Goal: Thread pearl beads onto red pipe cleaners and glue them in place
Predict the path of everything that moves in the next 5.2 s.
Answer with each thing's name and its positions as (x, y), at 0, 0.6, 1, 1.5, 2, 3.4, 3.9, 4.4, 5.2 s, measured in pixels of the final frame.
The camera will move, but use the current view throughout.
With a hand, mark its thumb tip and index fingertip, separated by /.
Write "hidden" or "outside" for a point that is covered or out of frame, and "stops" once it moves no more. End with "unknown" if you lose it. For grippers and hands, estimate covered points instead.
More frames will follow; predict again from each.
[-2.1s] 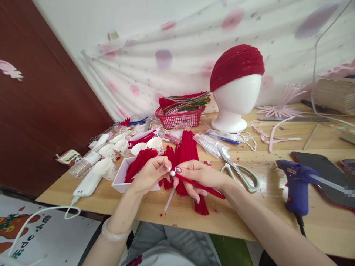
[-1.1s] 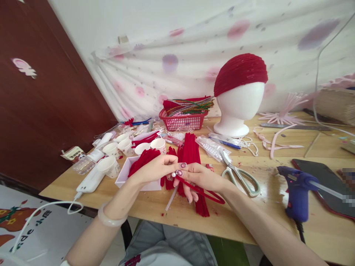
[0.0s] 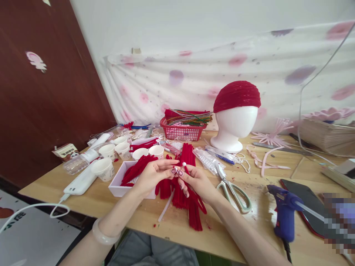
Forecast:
red pipe cleaner with pearl beads: (190, 186) (194, 189) (195, 189) (194, 189) (197, 192) stops
small white pearl bead: hidden hidden hidden (167, 141) (173, 158) (175, 167) stops

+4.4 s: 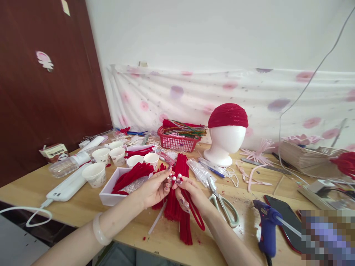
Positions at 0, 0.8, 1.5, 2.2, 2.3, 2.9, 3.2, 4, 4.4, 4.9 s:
small white pearl bead: (170, 177) (171, 175) (171, 176) hidden hidden hidden hidden (167, 165) (168, 167) (170, 173)
left hand: (170, 170)/(173, 171) (169, 169)/(172, 170) (169, 170)/(172, 171) (171, 171)/(173, 174) (172, 171)/(173, 174) (172, 173)/(173, 178) (173, 171)/(173, 178) (167, 165)/(169, 167) (164, 161)/(166, 161) (169, 168)/(170, 171)

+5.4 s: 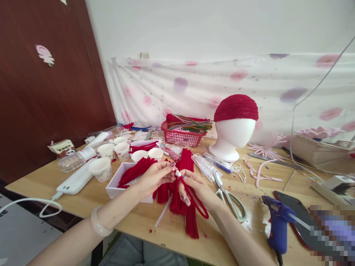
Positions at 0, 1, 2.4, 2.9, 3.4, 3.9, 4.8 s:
red pipe cleaner with pearl beads: (194, 197) (197, 196) (181, 186) (182, 184) (180, 187) (179, 189) (164, 185)
small white pearl bead: (175, 169) (179, 169) (179, 167) (181, 167) (182, 162) (184, 165) (175, 162)
left hand: (176, 165)/(174, 171) (183, 168)/(178, 172) (183, 163)/(183, 165) (185, 164)/(186, 165) (183, 165)/(179, 163) (184, 165)/(182, 165) (177, 160)/(179, 173)
right hand: (181, 175)/(176, 180) (184, 174)/(179, 179) (182, 172)/(183, 177) (183, 171)/(184, 178) (183, 168)/(181, 174) (183, 171)/(182, 178) (190, 184)/(185, 178)

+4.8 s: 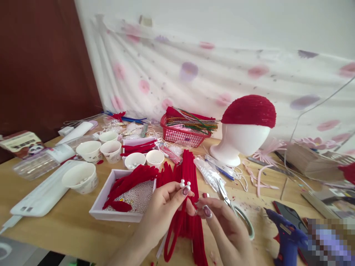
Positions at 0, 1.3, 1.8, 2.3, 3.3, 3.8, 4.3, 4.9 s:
red pipe cleaner with pearl beads: (176, 222) hidden (158, 219) (160, 225) (162, 228) (162, 227) (164, 230) (167, 231)
blue hot glue gun: (290, 240) (296, 240) (259, 265) (234, 257) (233, 259) (233, 258) (237, 262) (231, 255)
small white pearl bead: (189, 183) hidden (178, 216) (178, 225) (180, 229) (180, 228) (179, 231) (180, 233)
right hand: (204, 210)/(198, 201) (277, 228)/(285, 244) outside (231, 251)/(221, 251) (232, 256)/(215, 250) (240, 265)/(216, 252) (242, 265)/(229, 243) (233, 261)/(216, 249)

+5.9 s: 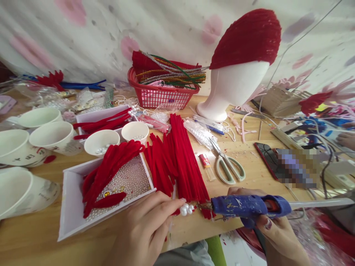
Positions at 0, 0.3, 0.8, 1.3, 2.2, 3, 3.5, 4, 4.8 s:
red pipe cleaner with pearl beads: (175, 213) (174, 212) (175, 212) (176, 210) (176, 216) (163, 222) (169, 216) (167, 218) (168, 221)
blue hot glue gun: (248, 208) (253, 207) (250, 209) (246, 208) (243, 207) (267, 232) (249, 206) (249, 209) (249, 212)
left hand: (163, 209)/(186, 203) (162, 208)/(185, 202) (164, 207)/(186, 203) (165, 205)/(187, 200) (162, 211)/(182, 200) (176, 214)/(183, 232) (160, 208)/(180, 199) (156, 211)/(177, 204) (158, 209)/(180, 204)
right hand: (258, 215)/(232, 199) (264, 213)/(236, 196) (261, 216)/(231, 201) (253, 219)/(232, 200) (243, 208)/(228, 234) (267, 257)/(246, 243) (242, 206)/(253, 232) (246, 211)/(243, 245) (250, 217)/(234, 247)

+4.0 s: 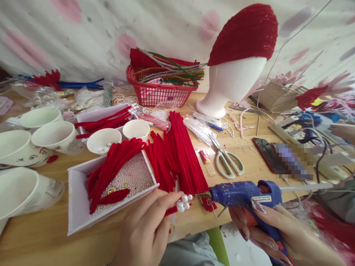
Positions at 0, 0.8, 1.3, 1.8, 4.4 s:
red pipe cleaner with pearl beads: (171, 211) (172, 212) (171, 213) (170, 215) (83, 253)
blue hot glue gun: (248, 198) (248, 201) (247, 201) (245, 200) (250, 179)
small white pearl bead: (190, 197) (191, 199) (190, 200) (189, 200) (116, 214)
left hand: (160, 204)/(181, 197) (162, 202)/(183, 197) (160, 202)/(181, 196) (159, 205)/(181, 198) (96, 234)/(117, 224)
right hand: (246, 200)/(243, 232) (249, 206)/(234, 235) unknown

